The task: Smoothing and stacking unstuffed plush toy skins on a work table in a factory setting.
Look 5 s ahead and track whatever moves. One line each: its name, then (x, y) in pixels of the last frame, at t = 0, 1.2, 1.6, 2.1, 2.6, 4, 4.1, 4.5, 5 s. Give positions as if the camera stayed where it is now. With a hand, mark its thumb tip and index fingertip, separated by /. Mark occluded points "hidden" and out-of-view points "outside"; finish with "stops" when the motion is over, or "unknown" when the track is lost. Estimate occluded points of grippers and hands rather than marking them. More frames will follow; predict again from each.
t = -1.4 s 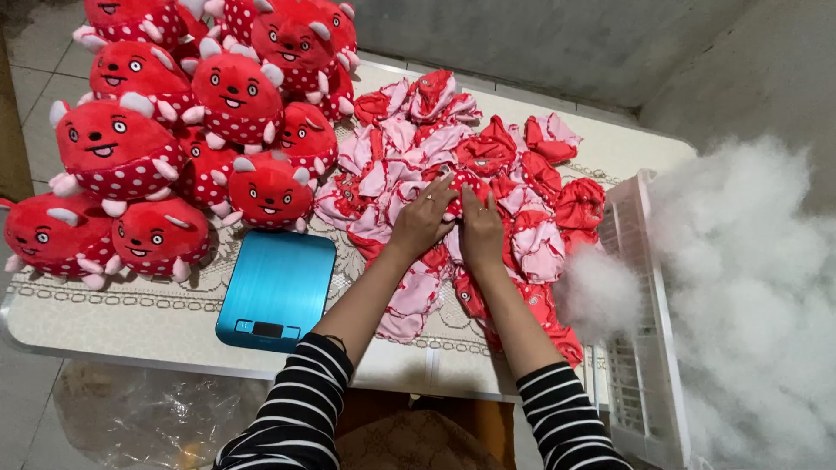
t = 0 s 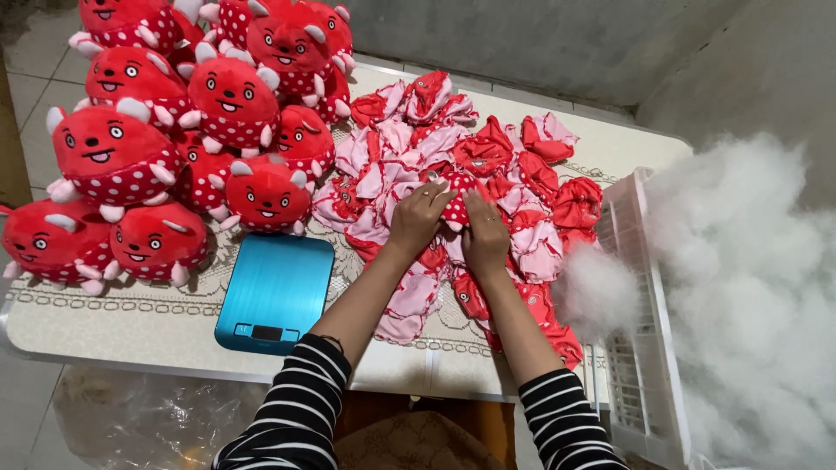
left hand: (442, 204)/(454, 192) (456, 204)/(461, 182) (452, 201)/(461, 185) (453, 200)/(458, 194) (441, 200)/(455, 185) (453, 196)/(450, 202) (452, 198)/(448, 206) (461, 195)/(456, 207) (450, 202)/(452, 201)
right hand: (468, 216)/(462, 194) (451, 224)/(462, 202) (458, 217)/(456, 200) (452, 221)/(454, 202) (466, 220)/(466, 201) (471, 213)/(466, 191) (458, 217)/(464, 188) (450, 220)/(457, 194) (461, 215)/(461, 211)

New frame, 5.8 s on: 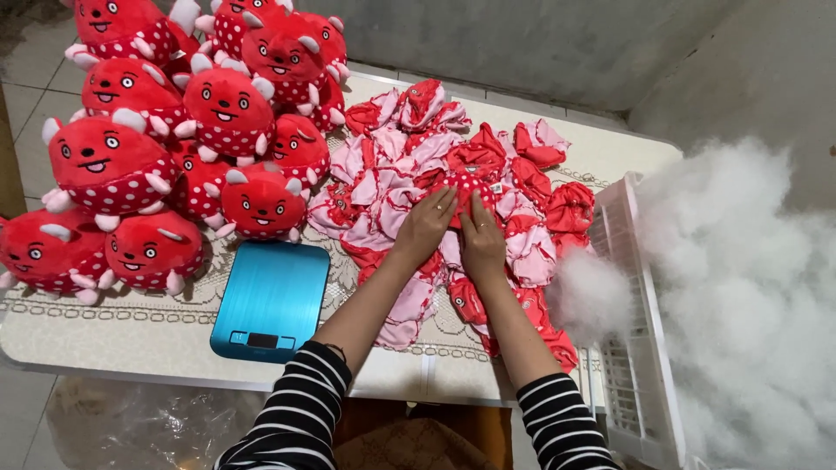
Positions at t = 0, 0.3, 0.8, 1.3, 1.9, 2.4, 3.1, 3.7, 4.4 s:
round clump of white stuffing: (589, 296) (589, 296) (589, 296) (589, 296) (589, 296) (589, 296) (589, 296) (589, 296) (591, 275)
left hand: (447, 213)/(459, 198) (446, 222)/(458, 199) (445, 216)/(444, 211) (446, 217)/(448, 209) (436, 210)/(438, 211) (444, 205)/(447, 205) (448, 214)/(455, 208) (469, 210)/(479, 192) (561, 257)/(583, 231)
right hand: (463, 220)/(463, 210) (453, 224)/(464, 225) (450, 220)/(457, 202) (458, 215)/(464, 220) (458, 218)/(462, 224) (456, 223)/(460, 202) (467, 217)/(465, 224) (472, 228)/(475, 215) (580, 270)/(582, 245)

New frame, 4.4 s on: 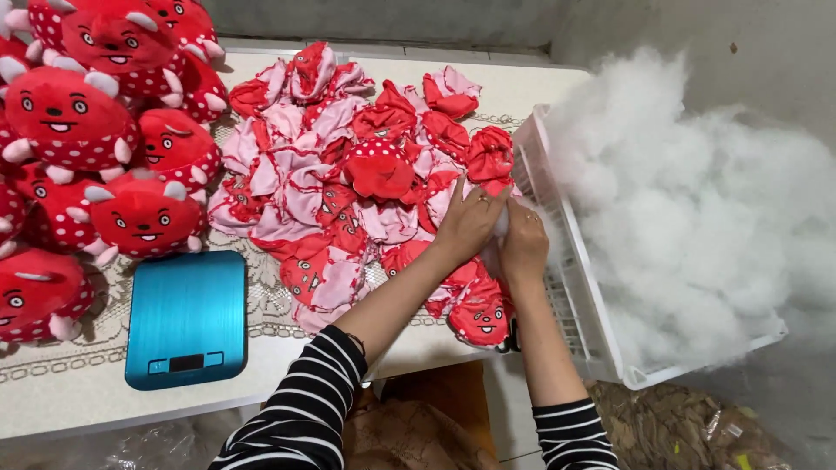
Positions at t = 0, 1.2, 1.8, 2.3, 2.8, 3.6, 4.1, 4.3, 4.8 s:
red polka-dot plush toy skin: (381, 167) (381, 167) (385, 172) (401, 173) (387, 174) (389, 172) (382, 165) stops
round clump of white stuffing: (517, 230) (519, 206) (527, 209) (516, 209) stops
small tuft of white stuffing: hidden (462, 208) (477, 201) (435, 185) (410, 182) (392, 202) hidden hidden hidden
left hand: (492, 216)/(507, 186) (448, 196)/(447, 188) (427, 177)/(429, 176) (424, 174)/(424, 167) (385, 189)/(385, 154) (391, 183)/(382, 150) (386, 178)/(373, 151) (385, 179)/(373, 151) (371, 173)/(363, 141)
right hand: (511, 226)/(508, 200) (472, 199)/(470, 192) (488, 211)/(488, 188) (429, 197)/(434, 158) (411, 185)/(400, 176) (396, 207)/(392, 198) (399, 176)/(394, 167) (394, 178)/(389, 164) (382, 190)/(374, 180)

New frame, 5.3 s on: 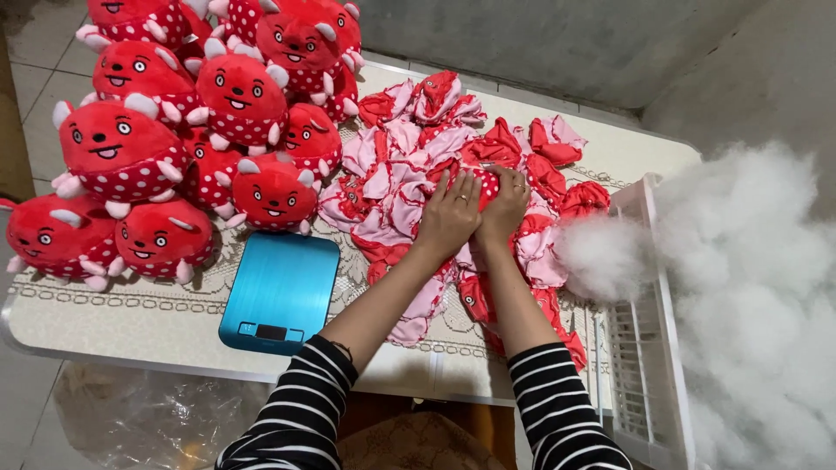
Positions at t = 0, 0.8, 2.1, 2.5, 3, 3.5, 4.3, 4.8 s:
left hand: (474, 207)/(482, 179) (469, 208)/(474, 181) (473, 196)/(482, 162) (473, 196)/(481, 173) (470, 225)/(473, 174) (468, 208)/(475, 179) (464, 210)/(471, 181) (481, 209)/(492, 184)
right hand: (479, 181)/(489, 171) (469, 191)/(473, 172) (465, 202)/(484, 169) (474, 185)/(486, 171) (466, 219)/(482, 181) (474, 191)/(475, 176) (467, 198)/(474, 180) (485, 191)/(491, 174)

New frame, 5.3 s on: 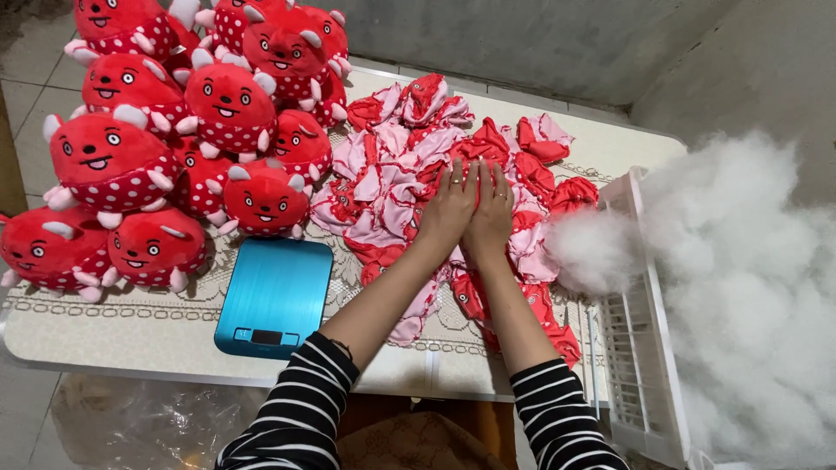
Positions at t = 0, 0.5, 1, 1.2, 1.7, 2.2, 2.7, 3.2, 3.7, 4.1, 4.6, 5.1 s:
red polka-dot plush toy skin: (473, 191) (468, 185) (470, 186) (469, 185) (470, 185) (474, 188) (469, 182) (460, 185) (462, 188) (469, 186) (469, 187) (454, 188)
left hand: (463, 186)/(473, 162) (459, 199)/(467, 175) (467, 199)/(477, 177) (463, 197)/(473, 173) (460, 196)/(472, 172) (459, 195)/(471, 166) (461, 199)/(471, 172) (458, 201)/(455, 152) (450, 200)/(457, 159) (466, 209)/(471, 163) (465, 202)/(464, 151) (452, 209)/(451, 167)
right hand: (461, 194)/(479, 164) (461, 189)/(466, 164) (469, 192)/(478, 159) (459, 191)/(471, 157) (469, 196)/(478, 164) (473, 204)/(486, 166) (466, 184)/(470, 159) (448, 188)/(465, 158) (451, 195)/(465, 155) (463, 194)/(480, 153) (464, 194)/(466, 164) (458, 195)/(455, 170)

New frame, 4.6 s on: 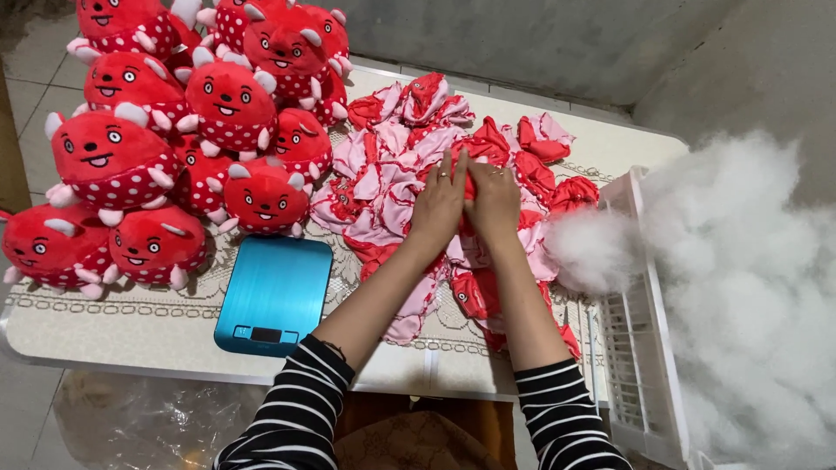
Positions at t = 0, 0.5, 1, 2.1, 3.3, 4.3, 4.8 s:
left hand: (465, 201)/(463, 151) (452, 208)/(450, 166) (443, 201)/(446, 158) (452, 196)/(458, 169) (454, 189)/(462, 165) (447, 203)/(444, 185) (446, 190)/(452, 160)
right hand: (463, 194)/(465, 163) (457, 194)/(455, 170) (454, 214)/(464, 172) (457, 181)/(460, 168) (451, 195)/(482, 156) (465, 199)/(458, 176) (461, 214)/(471, 180)

